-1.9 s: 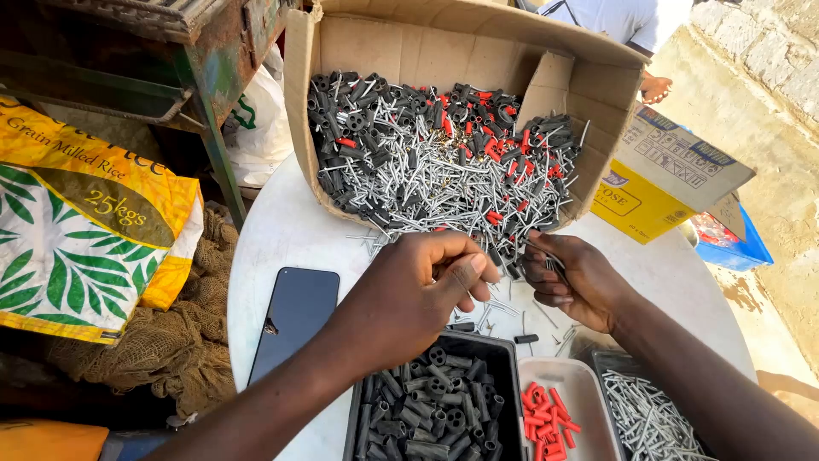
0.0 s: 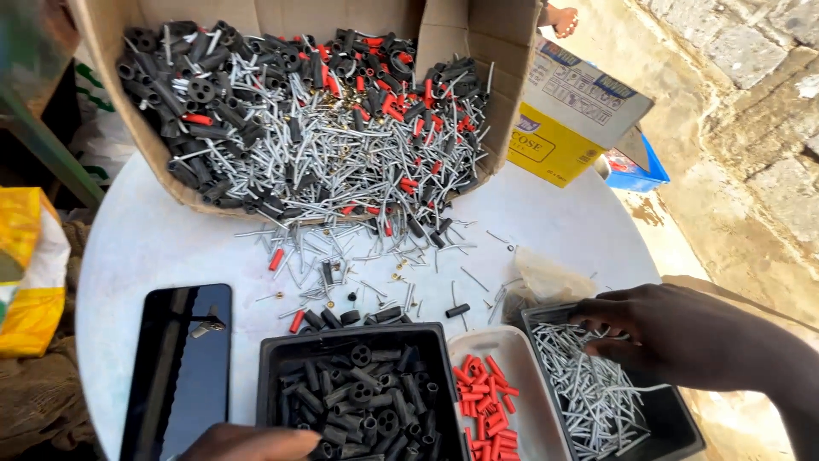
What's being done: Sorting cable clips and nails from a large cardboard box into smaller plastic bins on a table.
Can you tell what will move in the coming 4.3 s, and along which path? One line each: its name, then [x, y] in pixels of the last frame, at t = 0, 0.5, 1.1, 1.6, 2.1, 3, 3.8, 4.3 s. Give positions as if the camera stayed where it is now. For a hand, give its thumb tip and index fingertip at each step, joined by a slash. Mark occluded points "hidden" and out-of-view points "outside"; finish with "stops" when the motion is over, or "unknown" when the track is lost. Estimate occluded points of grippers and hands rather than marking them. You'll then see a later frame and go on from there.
few silver nails: hidden hidden hidden [436, 269] [384, 299] [400, 289] hidden hidden
right hand: [584, 350]/[579, 339] [428, 296]/[412, 293] [426, 310]/[420, 288] [426, 285]/[428, 286] [392, 302]/[385, 290] [403, 292]/[404, 282] [633, 321]/[611, 322] [518, 292]/[508, 284]

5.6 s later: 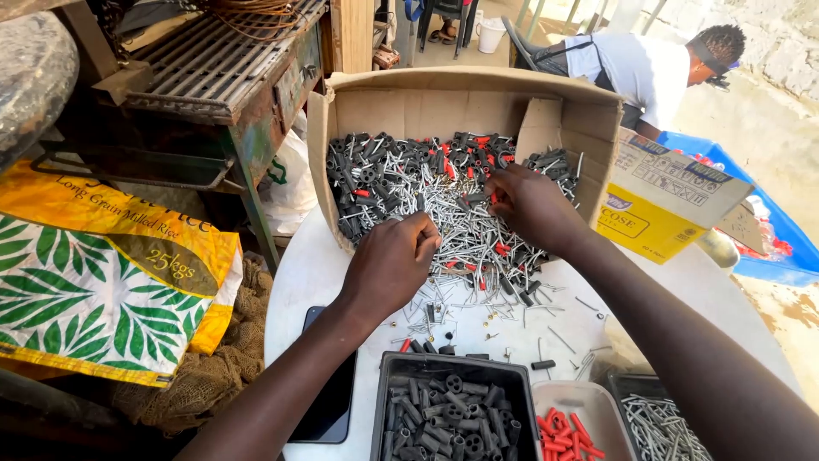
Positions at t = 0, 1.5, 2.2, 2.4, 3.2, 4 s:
handful of black cable clips: hidden hidden [409, 154] [434, 173] [428, 217] [443, 256]
left hand: [429, 239]/[430, 249] [386, 163]/[401, 150] [429, 161]/[421, 149] [452, 175]/[448, 162] [428, 195]/[438, 198] [444, 222]/[458, 232]
right hand: [490, 211]/[490, 195] [444, 160]/[435, 160] [491, 197]/[479, 194] [466, 207]/[454, 183] [471, 246]/[461, 258] [450, 262]/[442, 255]

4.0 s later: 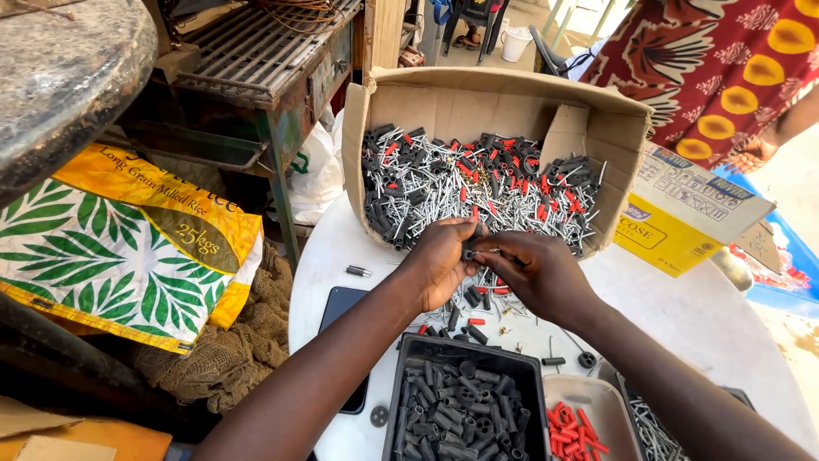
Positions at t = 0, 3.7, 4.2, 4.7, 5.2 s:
left hand: [472, 216]/[484, 227] [491, 279]/[505, 280] [488, 286]/[490, 287] [519, 309]/[510, 312] [519, 410]/[517, 405]

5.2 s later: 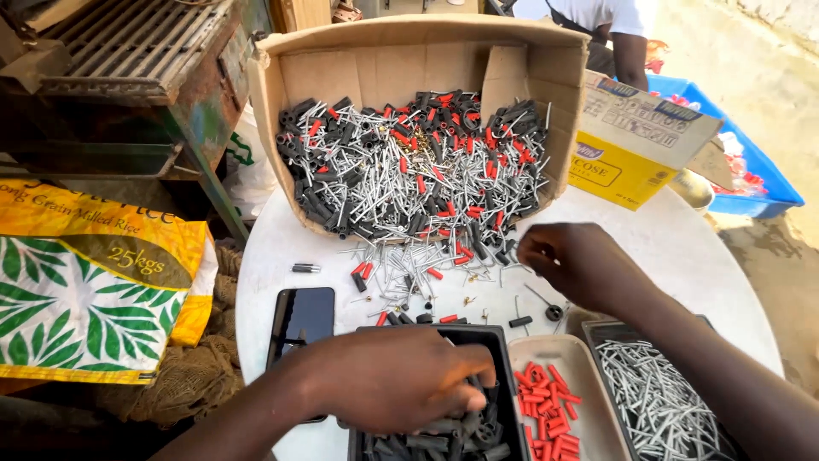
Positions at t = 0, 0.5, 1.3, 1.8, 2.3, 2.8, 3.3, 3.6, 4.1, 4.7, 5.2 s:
short black plastic tube clip: [520, 321] [520, 321] [520, 321] [520, 321] [520, 321] [520, 321] [520, 321] [520, 321] [515, 321] [503, 276] [489, 257]
round black plastic disc: [554, 312] [554, 312] [554, 312] [554, 312] [554, 312] [554, 312] [554, 312] [555, 300] [537, 292] hidden hidden
bunch of black cable clips: hidden hidden hidden [496, 252] [435, 221] [448, 305] hidden hidden hidden hidden hidden
left hand: [478, 404]/[479, 393] [477, 239]/[486, 247] [483, 235]/[489, 219] [492, 266]/[493, 259] [457, 224]/[459, 216] [455, 312]/[464, 322] [438, 420]/[438, 397] [380, 354]/[388, 331] [356, 336]/[372, 332] [414, 297]/[409, 279] [423, 321]/[415, 306]
right hand: [530, 256]/[533, 266] [507, 262]/[514, 253] [515, 254]/[509, 236] [513, 250]/[512, 237] [530, 244]/[525, 252] [530, 273]/[508, 267] [548, 279]/[549, 288] [557, 314]/[554, 311] [512, 315]/[529, 310] [507, 271]/[499, 284] [489, 257]/[489, 266]

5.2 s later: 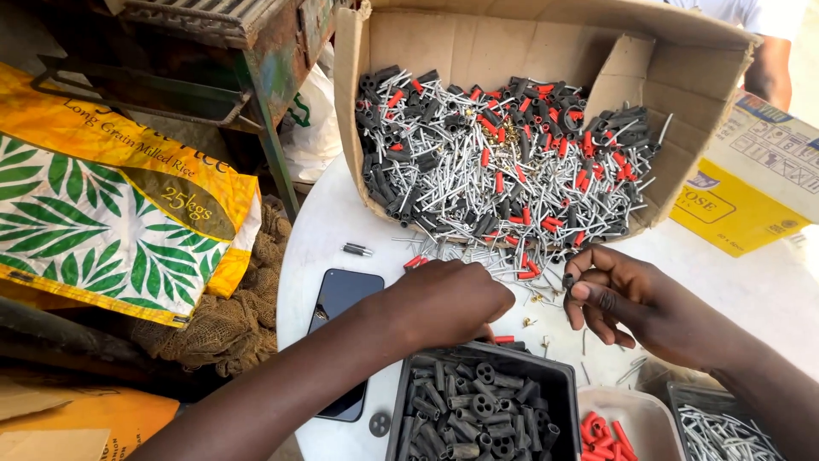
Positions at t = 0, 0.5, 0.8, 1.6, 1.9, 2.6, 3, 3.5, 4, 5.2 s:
short black plastic tube clip: [568, 282] [607, 260] hidden hidden hidden hidden hidden hidden hidden hidden
small black cable clips: hidden [476, 276] [454, 295] [422, 276] hidden hidden hidden hidden hidden hidden
red plastic clips: hidden hidden hidden hidden hidden hidden hidden hidden [574, 230] [629, 270]
left hand: [480, 337]/[475, 319] [487, 256]/[492, 280] [448, 308]/[460, 315] [455, 205]/[452, 246] [425, 273]/[419, 272] [454, 274]/[433, 301] [521, 441]/[478, 429] [422, 267]/[423, 264] [422, 271]/[427, 257] [541, 270]/[531, 263]
right hand: [576, 284]/[572, 293] [616, 233]/[598, 253] [535, 268]/[525, 295] [494, 271]/[495, 292] [476, 287]/[472, 263] [548, 285]/[539, 295] [565, 418]/[536, 429] [508, 285]/[506, 269] [587, 243]/[571, 249] [628, 261]/[618, 280]

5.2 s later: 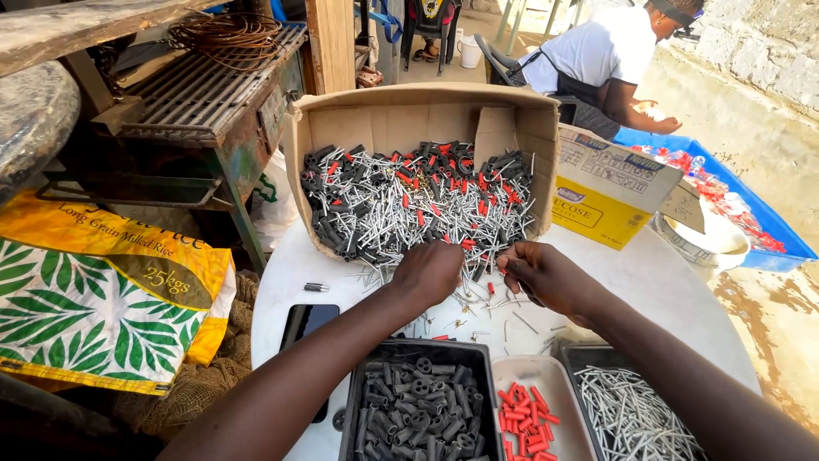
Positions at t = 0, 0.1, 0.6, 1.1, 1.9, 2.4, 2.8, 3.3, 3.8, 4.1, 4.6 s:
red plastic clips: [504, 265] [514, 267] [544, 348] hidden hidden hidden hidden hidden hidden hidden hidden
red plastic sleeve clip: hidden hidden hidden hidden hidden hidden hidden [473, 238] [435, 268] [433, 269] [453, 259]
left hand: [455, 281]/[448, 277] [455, 280]/[449, 274] [518, 296]/[513, 318] [532, 399]/[533, 403] [428, 246]/[438, 243] [437, 249]/[445, 249] [438, 243]/[437, 242] [432, 241]/[431, 242] [418, 278]/[414, 289] [409, 280]/[408, 288] [414, 270]/[421, 274]
right hand: [500, 258]/[500, 274] [511, 262]/[510, 275] [549, 335]/[544, 354] [562, 354]/[568, 369] [465, 252]/[469, 243] [464, 261]/[472, 252] [461, 255]/[477, 259] [477, 236]/[470, 238] [440, 272]/[442, 289] [434, 274]/[439, 261] [456, 266]/[458, 259]

